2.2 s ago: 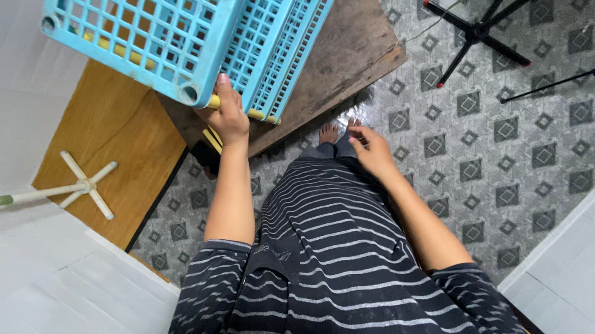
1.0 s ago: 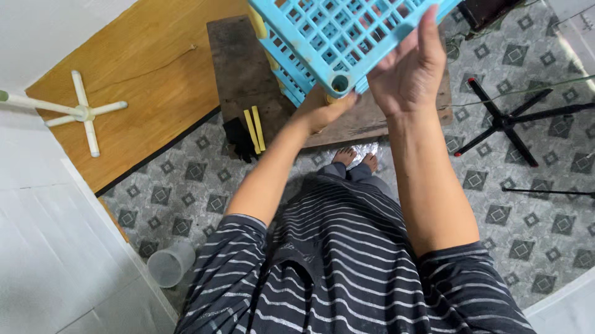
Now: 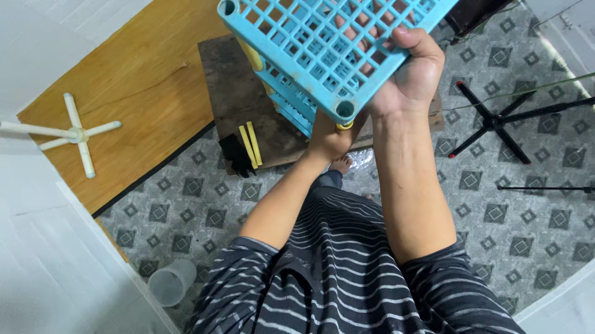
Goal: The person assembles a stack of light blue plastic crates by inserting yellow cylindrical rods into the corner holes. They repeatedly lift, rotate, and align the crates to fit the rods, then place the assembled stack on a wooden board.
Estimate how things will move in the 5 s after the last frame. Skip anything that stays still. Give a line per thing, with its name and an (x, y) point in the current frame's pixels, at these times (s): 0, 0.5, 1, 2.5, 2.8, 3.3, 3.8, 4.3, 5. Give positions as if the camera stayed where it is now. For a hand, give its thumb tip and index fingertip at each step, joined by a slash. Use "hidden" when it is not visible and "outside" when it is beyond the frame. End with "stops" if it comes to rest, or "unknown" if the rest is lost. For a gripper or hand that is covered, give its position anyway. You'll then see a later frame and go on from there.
light blue plastic crate stack: (330, 51) (331, 52) (335, 46) (384, 53) (359, 53) (338, 56) (328, 62) (287, 52) (260, 6)
yellow cylindrical rod: (343, 126) (340, 130) (369, 142) (453, 71) (453, 54) (453, 22) (430, 32) hidden hidden
left hand: (364, 111)/(366, 101) (287, 99)/(277, 80) (262, 64)/(262, 54) (347, 91)/(347, 97) (358, 99)/(360, 101) (373, 113)/(377, 108) (379, 139)/(383, 127) (378, 108)/(379, 101) (281, 155)/(289, 149)
right hand: (401, 35)/(393, 4) (397, 37)/(380, 3) (408, 47)/(389, 1) (412, 56)/(406, 11) (424, 49)/(408, 1) (433, 46)/(406, 9) (398, 66)/(383, 27) (395, 55)/(393, 17) (404, 77)/(388, 59)

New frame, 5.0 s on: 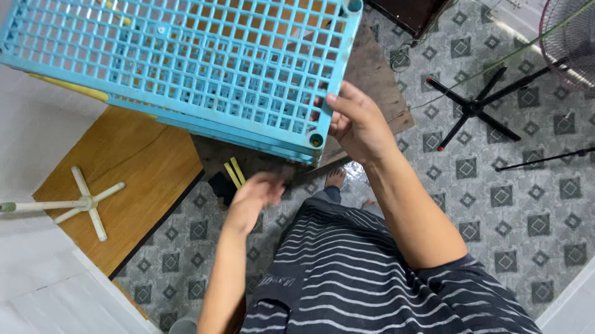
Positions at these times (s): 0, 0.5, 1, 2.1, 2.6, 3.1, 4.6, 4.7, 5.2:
light blue plastic crate stack: (195, 70) (202, 71) (202, 71) (197, 63) (197, 51) (210, 60) (203, 81) (200, 83) (197, 82)
left hand: (259, 187)/(267, 180) (259, 237)/(252, 239) (336, 207)/(337, 198) (250, 129)/(268, 105) (291, 127)/(302, 104) (262, 138)/(276, 118) (225, 162)/(247, 145) (219, 166)/(244, 148) (214, 173)/(235, 152)
right hand: (331, 97)/(318, 83) (344, 208)/(341, 184) (332, 257)/(315, 199) (355, 56)/(371, 25) (327, 23)/(324, 35) (314, 51)/(314, 53) (297, 82)/(302, 94) (295, 76)/(302, 94) (291, 102)/(296, 107)

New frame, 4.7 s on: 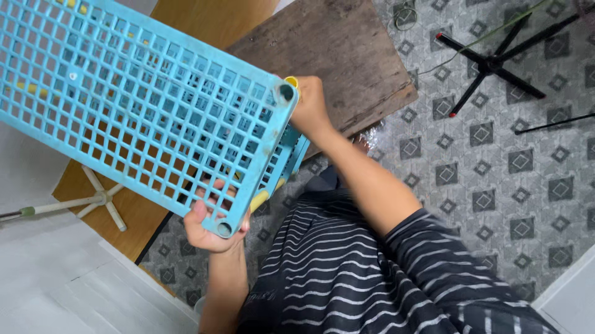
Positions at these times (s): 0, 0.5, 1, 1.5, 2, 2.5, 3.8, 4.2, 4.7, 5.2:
light blue plastic crate stack: (156, 116) (154, 114) (175, 81) (180, 79) (194, 85) (199, 85) (193, 104) (194, 103) (189, 98) (185, 90)
yellow cylindrical rod: (292, 85) (293, 87) (278, 104) (281, 144) (255, 181) (213, 187) (217, 175) (220, 177) (217, 176) (205, 174)
left hand: (194, 202)/(218, 179) (193, 205)/(212, 180) (118, 144)/(145, 128) (120, 151)/(127, 120) (93, 116)/(111, 104) (77, 81)/(92, 63) (113, 136)/(132, 105) (118, 144)/(126, 112) (118, 142)/(133, 117) (143, 187)/(178, 147)
right hand: (269, 81)/(283, 99) (271, 111)/(279, 113) (264, 110)/(263, 109) (264, 132)/(279, 145) (236, 171)/(258, 178) (204, 199)/(205, 186) (228, 186)/(209, 149) (238, 182)/(214, 149) (229, 187)/(210, 151) (225, 184)/(206, 152)

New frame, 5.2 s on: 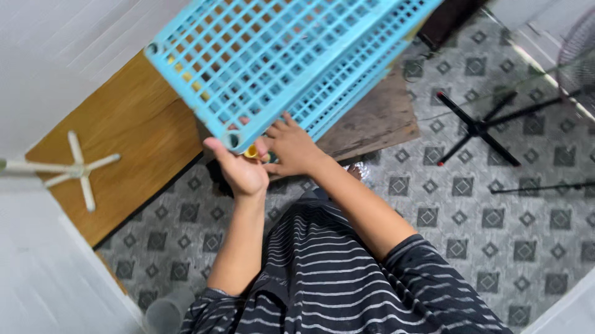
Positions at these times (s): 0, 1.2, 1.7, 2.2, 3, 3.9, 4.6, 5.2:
light blue plastic crate stack: (288, 65) (291, 63) (311, 70) (306, 59) (312, 60) (310, 71) (304, 76) (265, 76)
yellow cylindrical rod: (253, 152) (215, 146) (194, 143) (189, 141) (196, 138) (200, 146) (218, 146) (256, 156)
left hand: (205, 143)/(242, 119) (130, 151)/(153, 114) (217, 128)/(217, 142) (212, 117)/(217, 118) (233, 123)/(230, 132) (245, 146)/(243, 145) (269, 147)/(259, 163) (260, 156)/(264, 157)
right hand: (263, 169)/(253, 135) (463, 6)/(464, 6) (316, 112)/(321, 86) (248, 58)/(247, 65) (254, 102)/(234, 79) (248, 153)/(215, 123) (240, 153)/(219, 128) (293, 155)/(282, 137)

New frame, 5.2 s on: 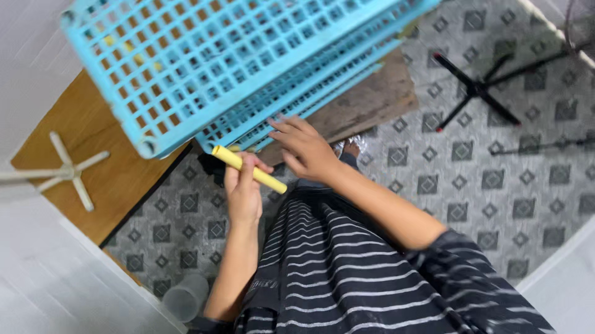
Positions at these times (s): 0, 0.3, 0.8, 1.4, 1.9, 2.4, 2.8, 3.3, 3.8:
light blue plastic crate stack: (246, 65) (254, 114) stops
yellow cylindrical rod: (250, 170) (363, 137) (372, 152) (463, 148) (303, 165) (263, 160) stops
left hand: (252, 157)/(256, 157) (344, 136)/(343, 132) (361, 163)/(361, 163) (363, 174)/(364, 174) (300, 167)/(303, 171) (264, 163)/(245, 166) (278, 171)/(267, 170) (286, 192)/(286, 187) (216, 126)/(210, 120)
right hand: (287, 152)/(273, 133) (343, 169)/(340, 163) (362, 174)/(363, 173) (401, 180)/(398, 182) (367, 180)/(368, 170) (368, 183)/(370, 176) (369, 184)/(370, 177) (386, 188)/(390, 185) (390, 193)/(390, 191)

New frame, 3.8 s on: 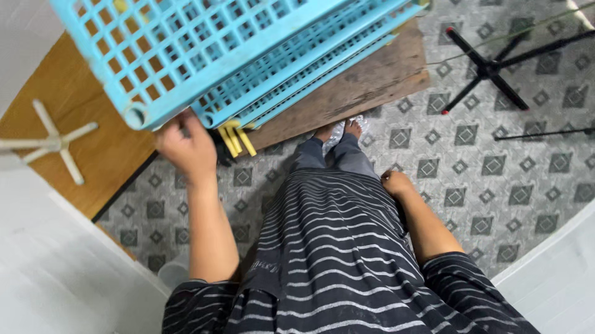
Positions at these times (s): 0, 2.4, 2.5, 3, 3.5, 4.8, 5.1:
light blue plastic crate stack: (237, 51) (237, 51) (237, 51) (237, 51) (238, 12) outside (317, 14)
left hand: (190, 109)/(183, 103) (379, 239)/(409, 264) (385, 254)/(414, 274) (350, 213)/(365, 185) (293, 16)/outside (182, 104)/(191, 103) (109, 50)/(109, 34)
right hand: (380, 179)/(381, 177) (398, 197)/(341, 203) (385, 185)/(328, 193) (392, 141)/(375, 137) (405, 133)/(396, 128) (392, 118)/(389, 105) (365, 78)/(363, 65)

